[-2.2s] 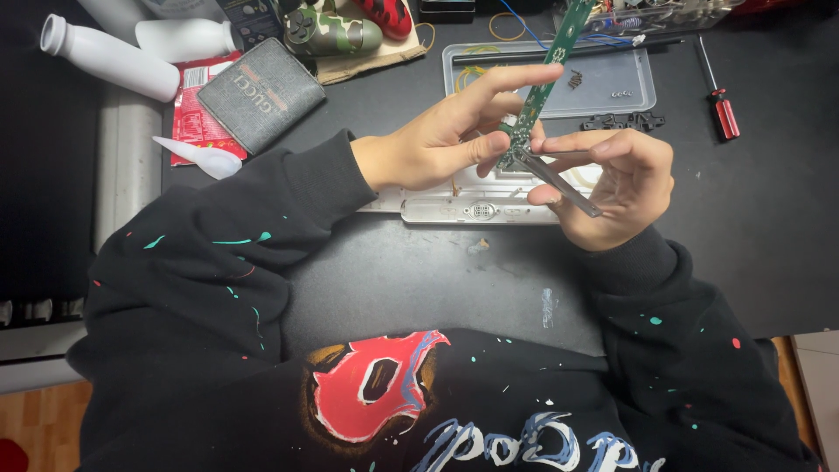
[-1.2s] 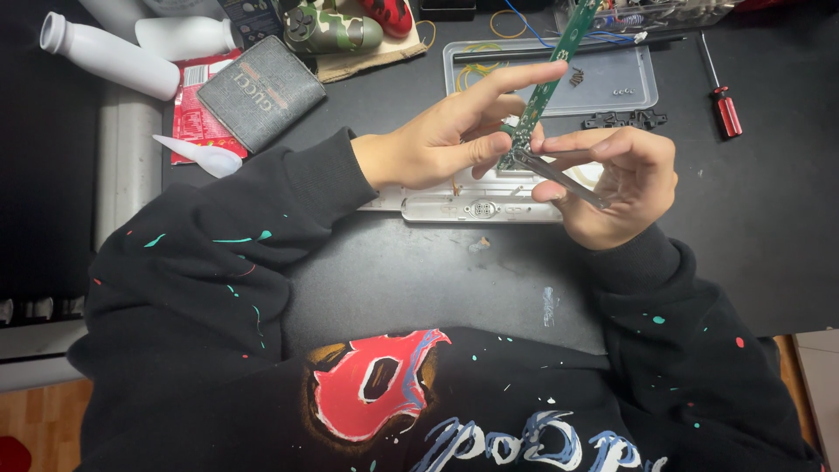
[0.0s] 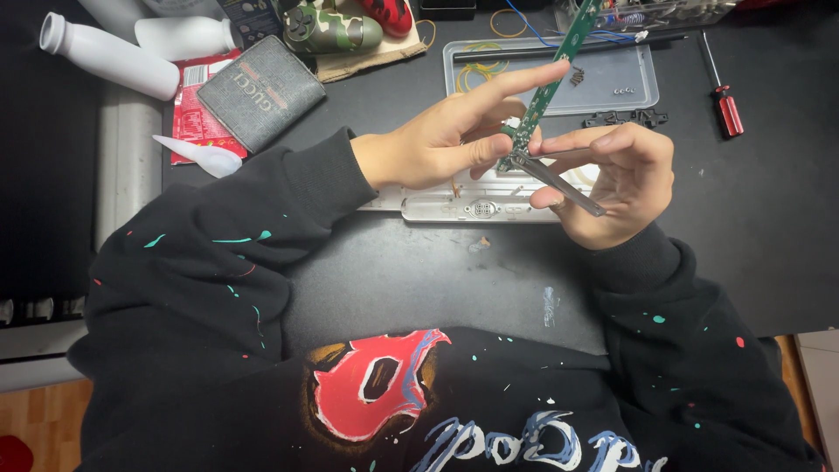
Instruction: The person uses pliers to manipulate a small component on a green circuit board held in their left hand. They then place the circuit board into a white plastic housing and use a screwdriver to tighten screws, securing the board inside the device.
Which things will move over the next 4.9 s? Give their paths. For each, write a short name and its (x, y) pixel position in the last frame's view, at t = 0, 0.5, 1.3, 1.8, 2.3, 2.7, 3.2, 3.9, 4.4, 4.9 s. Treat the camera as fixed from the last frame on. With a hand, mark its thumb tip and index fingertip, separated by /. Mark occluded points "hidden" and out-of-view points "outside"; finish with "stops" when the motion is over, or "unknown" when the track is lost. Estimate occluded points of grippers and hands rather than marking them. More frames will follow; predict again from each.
left hand: (513, 143)/(555, 66) (513, 146)/(557, 73) (519, 153)/(558, 74) (516, 154)/(559, 72) (516, 156)/(558, 71) (516, 158)/(560, 75) (516, 150)/(557, 70) (513, 150)/(555, 55) (522, 159)/(555, 64) (520, 161)/(551, 61)

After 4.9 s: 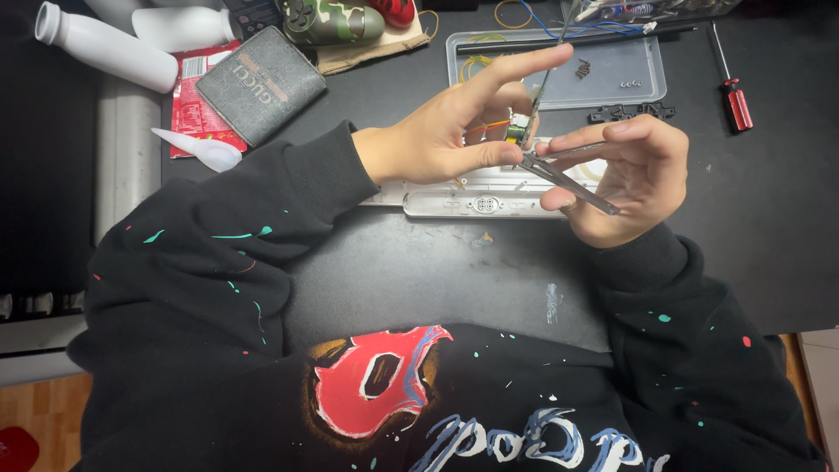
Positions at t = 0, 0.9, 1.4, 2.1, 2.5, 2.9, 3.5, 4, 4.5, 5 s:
left hand: (525, 156)/(558, 53) (512, 137)/(553, 37) (516, 137)/(554, 44) (516, 137)/(552, 36) stops
right hand: (545, 198)/(615, 134) (544, 189)/(616, 131) (541, 188)/(609, 130) (542, 190)/(613, 138) (544, 187)/(613, 134) (546, 182)/(616, 131) stops

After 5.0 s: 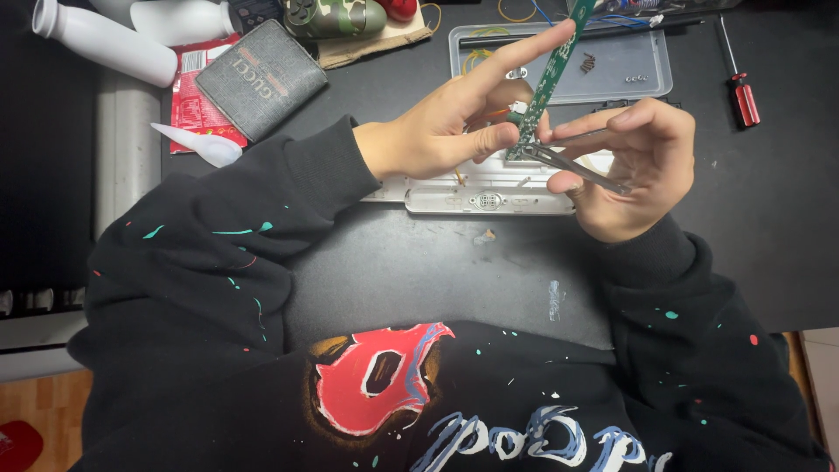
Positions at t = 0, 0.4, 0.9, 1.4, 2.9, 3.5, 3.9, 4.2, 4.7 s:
long green circuit board: (557, 60) (555, 57) (556, 56) (556, 57) (555, 56) (553, 58) (559, 68) (564, 70) (566, 77)
metal nail clipper: (575, 164) (574, 164) (577, 163) (579, 161) (576, 169) (572, 174) (568, 175) stops
left hand: (515, 137)/(558, 29) (515, 132)/(554, 24) (513, 132)/(554, 22) (516, 133)/(554, 22) (517, 136)/(553, 23) (519, 135)/(552, 23) (524, 128)/(570, 49) (523, 126)/(570, 79) (524, 129)/(568, 90)
right hand: (556, 180)/(619, 125) (558, 179)/(625, 119) (559, 178)/(624, 122) (561, 177)/(626, 130) (554, 187)/(620, 139) (554, 195)/(623, 137) (550, 200)/(617, 143) (547, 206)/(608, 148) (549, 209)/(606, 158)

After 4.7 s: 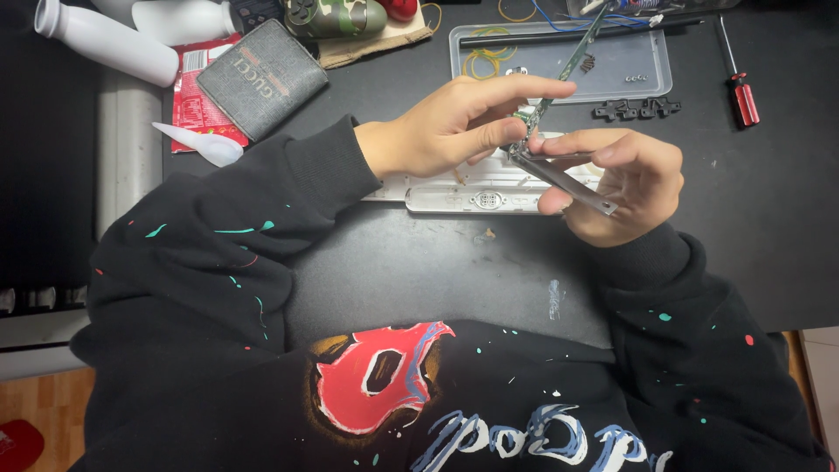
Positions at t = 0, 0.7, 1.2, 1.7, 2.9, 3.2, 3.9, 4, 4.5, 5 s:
long green circuit board: (565, 76) (562, 82) (555, 97) (556, 99) (557, 100) (554, 93) (560, 47) (558, 57) (572, 64) (601, 91)
metal nail clipper: (564, 176) (563, 179) (563, 179) (564, 181) (566, 179) (566, 178) (835, 18) outside (773, 61) (771, 61)
left hand: (523, 128)/(567, 89) (523, 131)/(567, 95) (524, 134)/(568, 110) (524, 134)/(568, 114) (526, 136)/(570, 113) (525, 130)/(568, 101) (527, 141)/(560, 34) (530, 150)/(560, 34) (523, 167)/(559, 44) (527, 176)/(575, 106)
right hand: (548, 208)/(605, 157) (543, 211)/(613, 153) (550, 212)/(612, 150) (550, 214)/(614, 152) (550, 212)/(613, 158) (550, 210)/(616, 155) outside (833, 15)/outside (764, 60)/(794, 45) (756, 73)/(785, 59)

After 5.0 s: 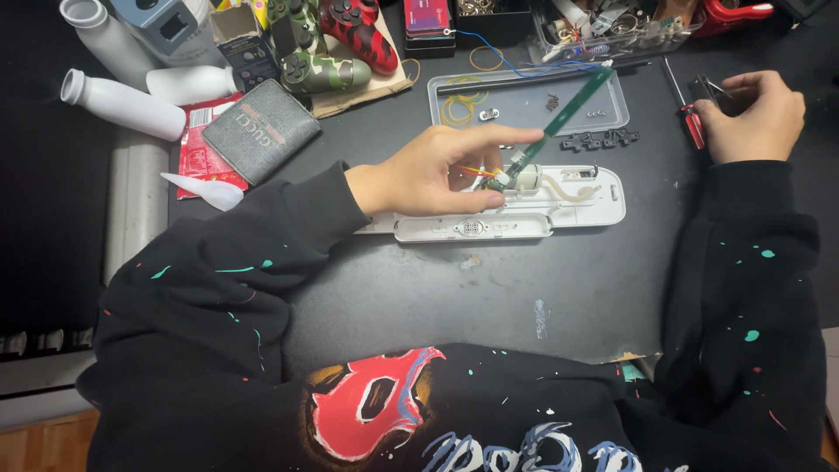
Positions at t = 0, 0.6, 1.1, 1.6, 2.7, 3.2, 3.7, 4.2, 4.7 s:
long green circuit board: (556, 125) (536, 196) (501, 229) (487, 225) (480, 227) (510, 223) (516, 222) (518, 228) (512, 231)
red-handled screwdriver: (686, 108) (686, 108) (686, 108) (686, 108) (686, 108) (686, 108) (686, 104) (686, 105) (730, 73)
left hand: (500, 201)/(535, 139) (466, 206)/(492, 186) (443, 219)/(460, 218) (420, 215)/(436, 225) (450, 239)/(435, 229) (473, 255)/(486, 215) (478, 265)/(492, 216) (479, 264)/(516, 215) (480, 253)/(525, 213)
right hand: (704, 102)/(727, 89) (707, 96)/(727, 87) (715, 86)/(733, 77) (713, 85)/(729, 76) (708, 85)/(726, 76) (704, 86)/(715, 82) (692, 107)/(700, 102) (683, 119)/(702, 100) (738, 89)/(749, 61)

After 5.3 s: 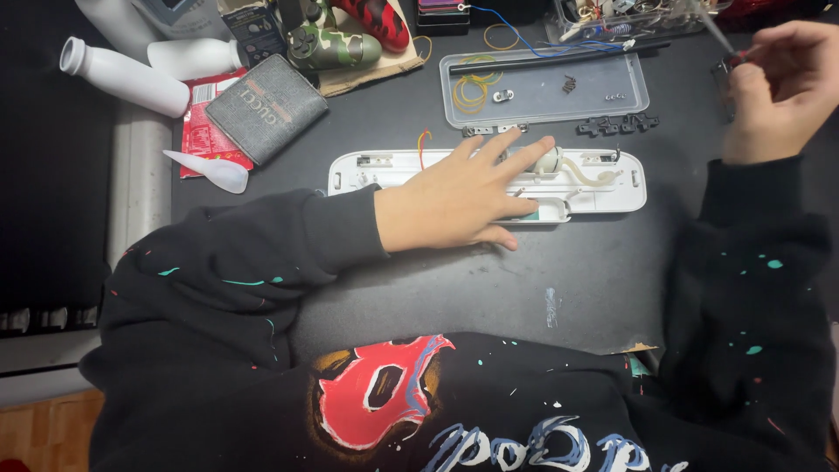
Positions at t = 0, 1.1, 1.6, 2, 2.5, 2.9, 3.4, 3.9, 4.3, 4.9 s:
red-handled screwdriver: (733, 55) (617, 134) (562, 220) (547, 211) (563, 198) (685, 84) (649, 108) (656, 101) (684, 90) (686, 85)
left hand: (514, 248)/(521, 207) (537, 130)/(536, 138) (543, 169)/(539, 173) (539, 164)/(544, 181) (542, 160)/(555, 164) (626, 289)/(686, 274) (579, 275)/(622, 248) (424, 231)/(441, 214) (413, 249)/(427, 229) (609, 296)/(633, 253)
right hand: (748, 67)/(764, 43) (632, 134)/(636, 127) (551, 170)/(550, 169) (542, 163)/(549, 155) (555, 143)/(559, 140) (714, 20)/(713, 29) (639, 73)/(644, 81) (649, 64)/(653, 72) (678, 40)/(688, 53) (690, 47)/(701, 51)

